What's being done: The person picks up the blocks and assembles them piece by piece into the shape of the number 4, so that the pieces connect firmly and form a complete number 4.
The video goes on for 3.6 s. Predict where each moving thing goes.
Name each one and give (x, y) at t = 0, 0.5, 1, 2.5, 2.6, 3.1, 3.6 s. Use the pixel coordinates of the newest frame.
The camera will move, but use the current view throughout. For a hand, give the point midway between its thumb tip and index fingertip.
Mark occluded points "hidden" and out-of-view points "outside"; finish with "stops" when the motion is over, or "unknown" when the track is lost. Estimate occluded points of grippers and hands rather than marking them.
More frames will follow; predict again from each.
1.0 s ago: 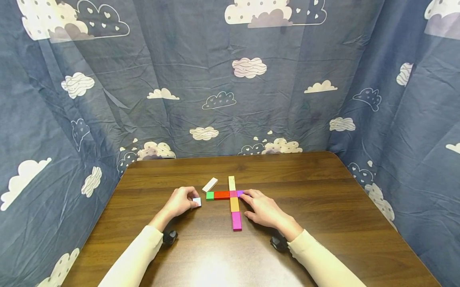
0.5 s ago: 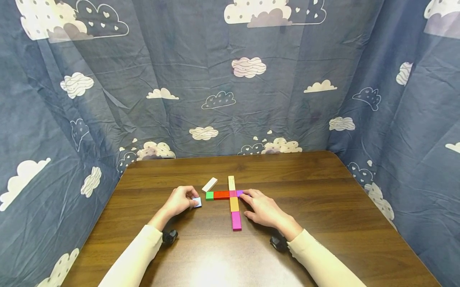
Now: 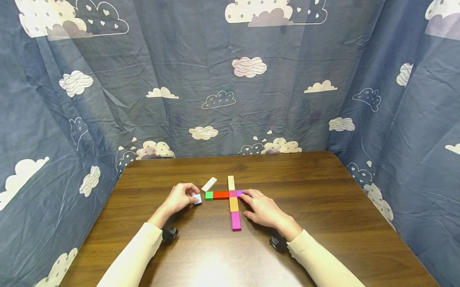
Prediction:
small light blue square block: (197, 199) (198, 191) (203, 183) (216, 174) stops
left hand: (205, 196) (208, 189) (211, 181) (223, 171) stops

